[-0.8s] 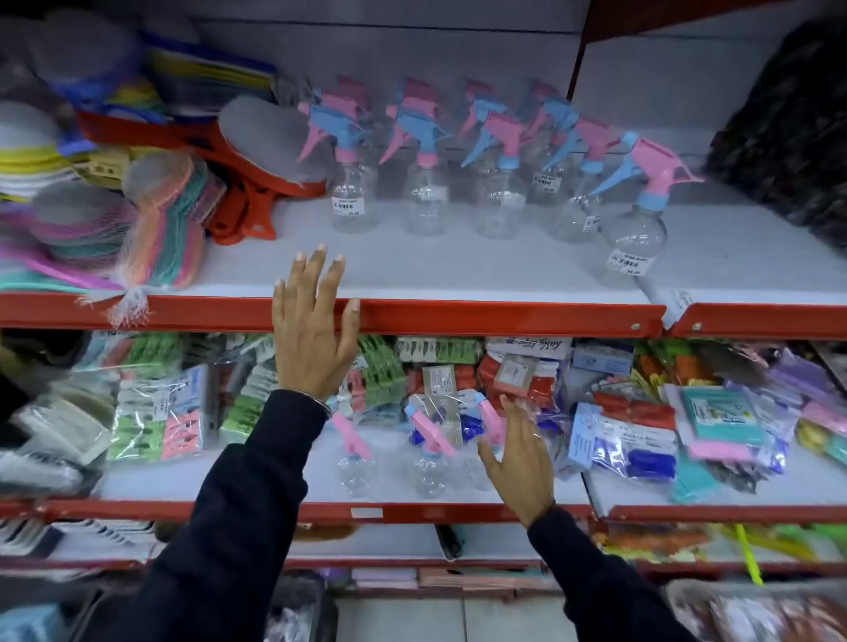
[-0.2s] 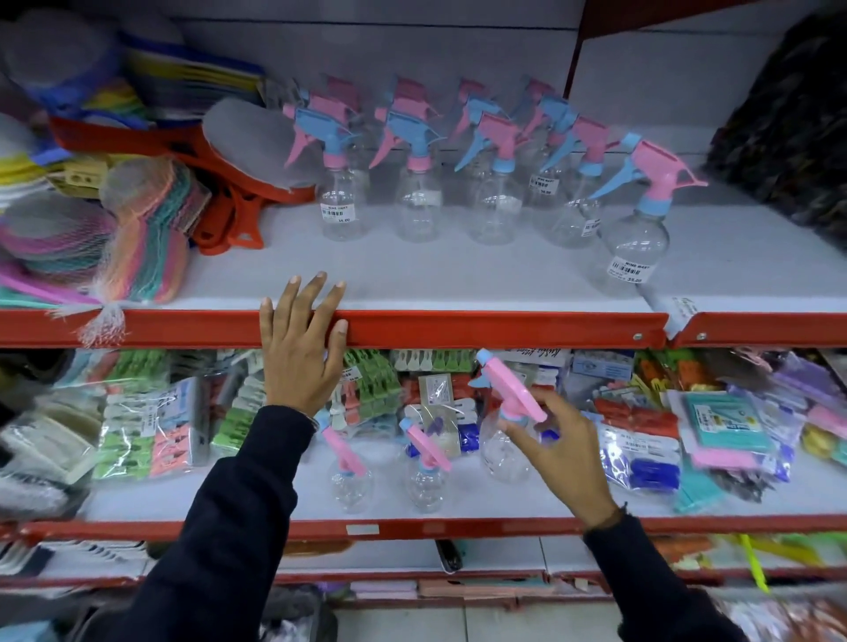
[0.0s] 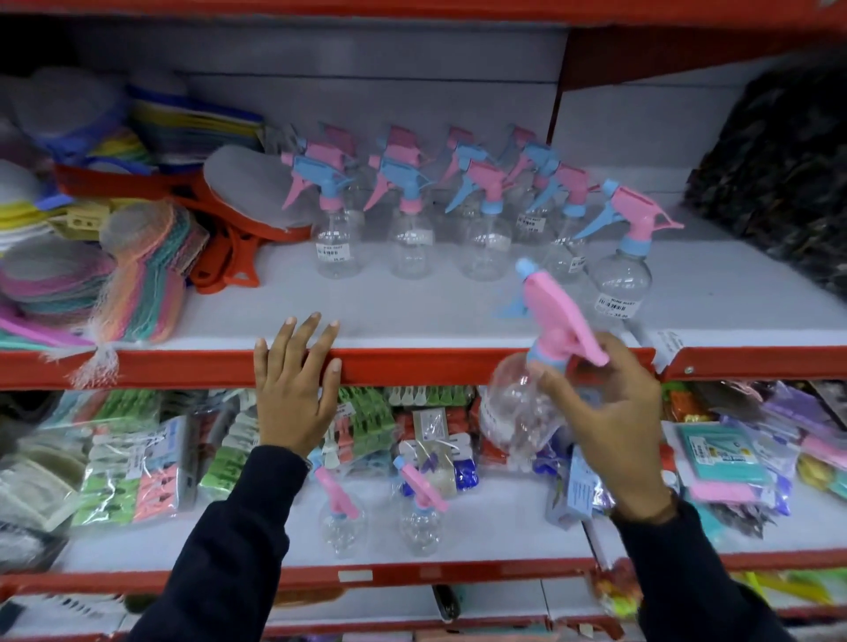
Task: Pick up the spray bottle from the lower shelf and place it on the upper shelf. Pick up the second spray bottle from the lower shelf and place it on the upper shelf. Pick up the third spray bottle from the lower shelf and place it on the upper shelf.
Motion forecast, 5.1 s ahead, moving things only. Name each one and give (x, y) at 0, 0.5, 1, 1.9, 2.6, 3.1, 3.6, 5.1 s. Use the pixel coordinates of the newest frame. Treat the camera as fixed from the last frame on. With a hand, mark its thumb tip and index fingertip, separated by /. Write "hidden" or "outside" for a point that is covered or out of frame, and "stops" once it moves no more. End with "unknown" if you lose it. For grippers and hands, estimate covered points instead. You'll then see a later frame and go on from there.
clear spray bottle with pink head: (536, 373) (495, 262) stops
clear spray bottle with pink head: (422, 510) (422, 510) (422, 510) (416, 513) (400, 264) (389, 258) (392, 261) hidden
clear spray bottle with pink head: (341, 514) (341, 514) (341, 514) (341, 514) (341, 514) (341, 514) (341, 514) (311, 267)
left hand: (333, 356)/(329, 323) (332, 356)/(330, 328) (334, 356)/(331, 327) (282, 364)/(272, 327) (283, 363)/(277, 328) (283, 362)/(278, 327) (282, 364)/(278, 329) (232, 370)/(229, 331)
right hand: (536, 369)/(556, 339) (487, 241)/(508, 227) (499, 248)/(509, 241) (411, 515)/(424, 493) (405, 259)/(434, 248) (384, 245)/(408, 229) (402, 251)/(412, 238) (289, 266)/(320, 244)

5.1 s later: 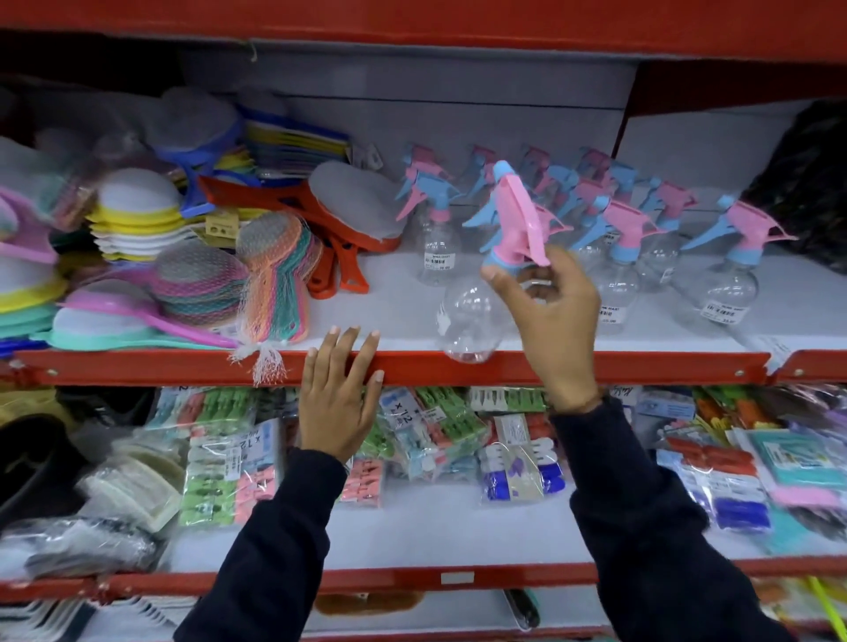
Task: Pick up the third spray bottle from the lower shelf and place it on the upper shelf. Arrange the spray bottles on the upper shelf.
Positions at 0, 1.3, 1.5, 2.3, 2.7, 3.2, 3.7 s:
clear spray bottle with pink head: (492, 269) (443, 267) stops
left hand: (376, 368)/(369, 331) (419, 313)/(407, 273) (414, 317)/(413, 276) (525, 306)/(504, 267) (570, 288)/(559, 256) (615, 318)/(582, 279) (726, 319)/(705, 285)
right hand: (487, 266)/(508, 247) (482, 274)/(467, 294) (478, 271)/(466, 309) (587, 258)/(561, 300) (677, 270)/(627, 265) (710, 254)/(648, 280) (834, 278)/(781, 271)

